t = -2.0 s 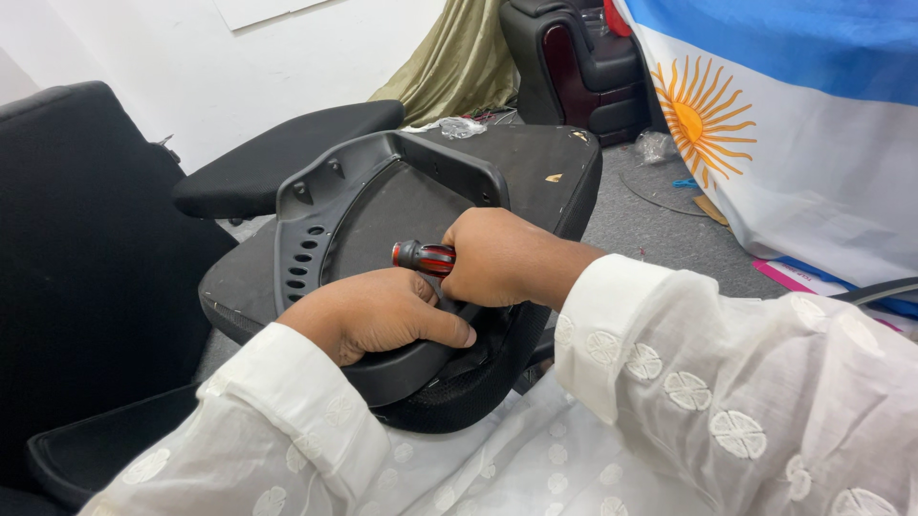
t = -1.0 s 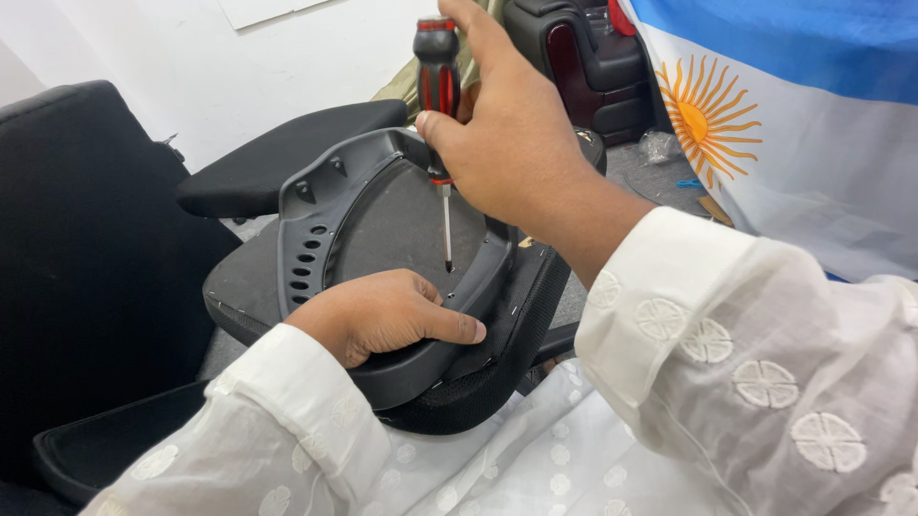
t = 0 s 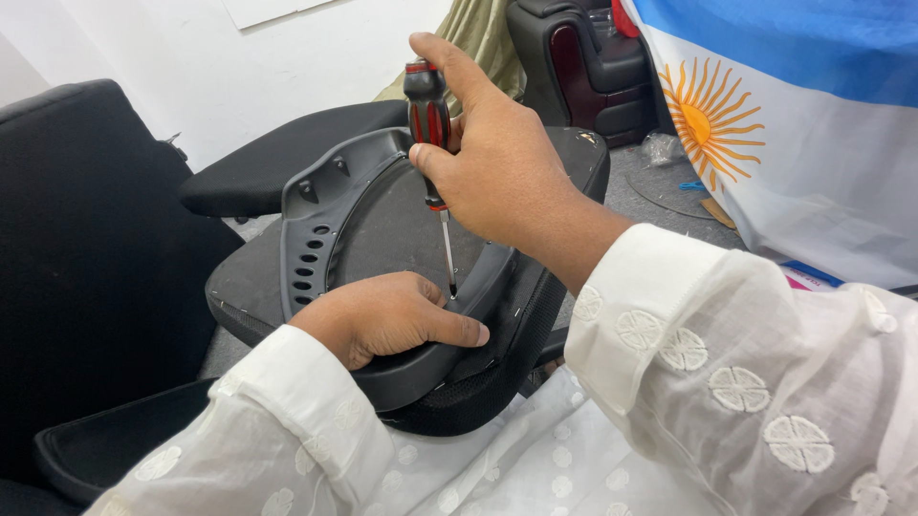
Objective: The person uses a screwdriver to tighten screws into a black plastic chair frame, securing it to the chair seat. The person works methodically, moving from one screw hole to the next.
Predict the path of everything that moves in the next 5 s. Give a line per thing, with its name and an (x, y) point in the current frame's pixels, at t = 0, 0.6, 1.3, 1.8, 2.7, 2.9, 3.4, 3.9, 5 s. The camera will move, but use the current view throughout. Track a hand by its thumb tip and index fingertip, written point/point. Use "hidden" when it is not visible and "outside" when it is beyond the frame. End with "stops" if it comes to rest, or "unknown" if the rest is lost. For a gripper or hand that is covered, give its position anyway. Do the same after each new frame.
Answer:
red and black screwdriver: (433, 181) (411, 185) (424, 182) (420, 185) (402, 180) (406, 176) (394, 184) (403, 190) (414, 193)
left hand: (485, 336)/(445, 339) (484, 337)/(445, 339) (488, 320)/(450, 340) (482, 320)/(462, 338) (486, 322)/(466, 342) (489, 321)/(469, 339) (489, 321)/(473, 344) (487, 321)/(467, 338) (486, 325)/(464, 343)
right hand: (421, 155)/(420, 33) (411, 169)/(366, 54) (421, 185)/(403, 74) (412, 182)/(367, 49) (401, 208)/(363, 86) (382, 205)/(357, 81) (387, 200)/(355, 94) (395, 199)/(328, 65) (424, 201)/(371, 79)

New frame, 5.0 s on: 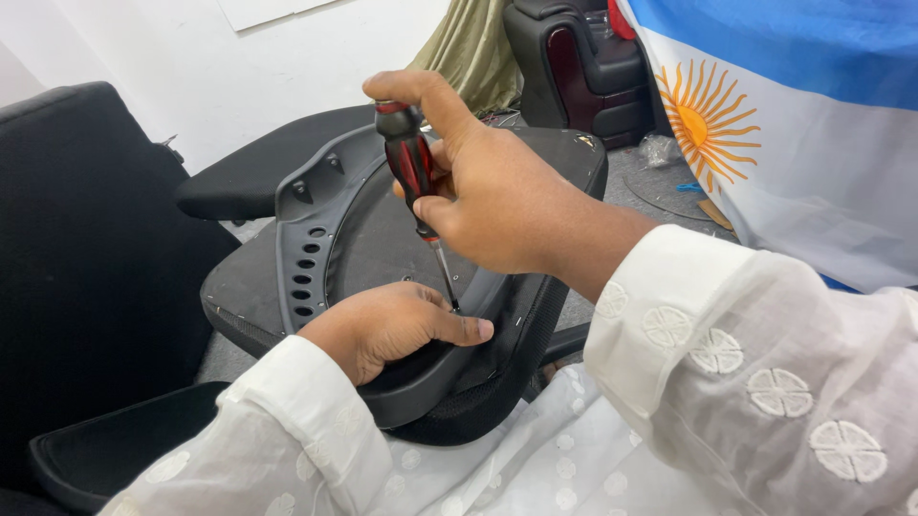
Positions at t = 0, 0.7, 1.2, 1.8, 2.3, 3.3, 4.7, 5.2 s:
red and black screwdriver: (417, 198) (433, 197) (434, 198) (431, 201) (442, 208) (425, 191) (436, 201) (547, 207)
black plastic chair frame: (320, 245) (315, 248) (315, 248) (318, 245) (320, 244) (318, 244) (318, 244) (318, 198)
left hand: (487, 329)/(464, 346) (486, 330)/(470, 343) (484, 334)/(463, 346) (485, 326)/(466, 347) (486, 338)/(461, 348) (487, 343)/(447, 335) (488, 326)/(461, 331) (347, 189)/(407, 219)
right hand: (427, 206)/(376, 84) (434, 198)/(408, 80) (418, 215)/(424, 94) (417, 173)/(393, 91) (416, 177)/(431, 103) (411, 195)/(408, 111) (420, 178)/(431, 98) (468, 124)/(480, 122)

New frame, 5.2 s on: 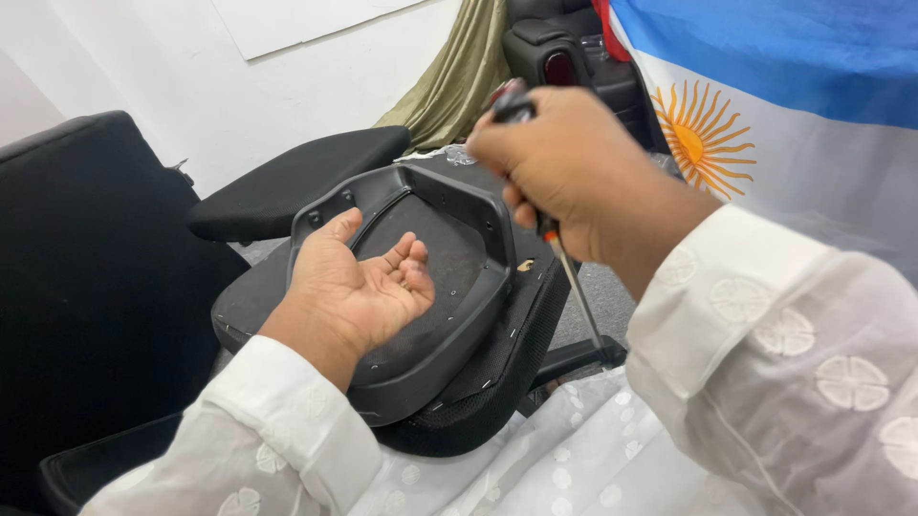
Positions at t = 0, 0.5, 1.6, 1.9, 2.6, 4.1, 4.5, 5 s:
red and black screwdriver: (546, 224) (449, 246) (443, 188) (432, 233) (429, 221) (462, 217) (455, 191) (449, 167)
black plastic chair frame: (330, 212) (330, 212) (324, 271) (325, 273) (318, 264) (331, 270) (330, 271) (323, 279)
left hand: (355, 208)/(412, 236) (362, 205)/(441, 226) (479, 340)/(448, 328) (479, 344)/(454, 328) (417, 248)/(431, 256) (463, 315)/(463, 300) (458, 316)/(451, 331) (482, 363)/(455, 349)
right hand: (470, 146)/(481, 143) (435, 286)/(463, 279) (443, 237)/(440, 229) (453, 260)/(460, 246) (431, 257)/(429, 227) (448, 245)/(460, 226) (449, 218)/(446, 197) (428, 102)/(439, 49)

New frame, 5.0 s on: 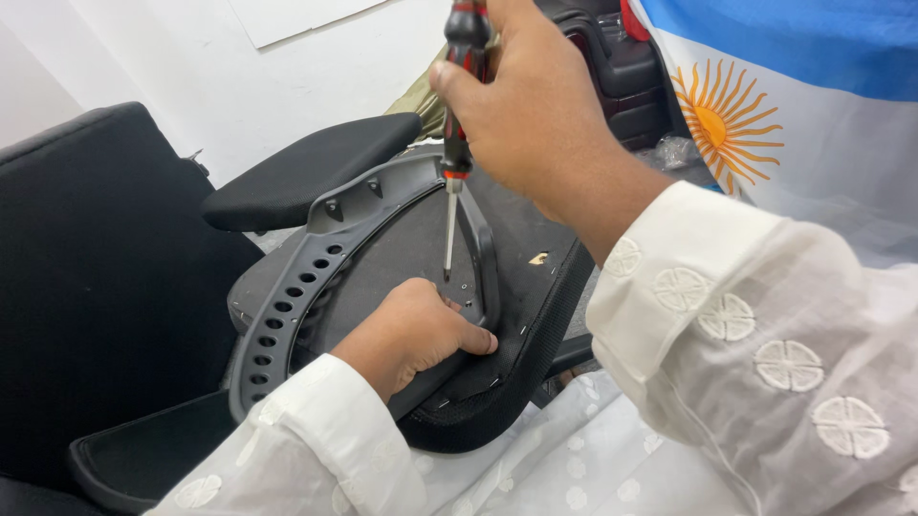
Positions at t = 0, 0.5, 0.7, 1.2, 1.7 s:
red and black screwdriver: (456, 143) (476, 189) stops
left hand: (492, 345)/(464, 331) (497, 344)/(465, 312) (496, 347)/(480, 332) (498, 345)/(479, 329) (500, 342)/(470, 316)
right hand: (434, 75)/(445, 18) (456, 131)/(468, 57) (455, 133)/(467, 59) (456, 137)/(466, 66) (451, 145)/(463, 68)

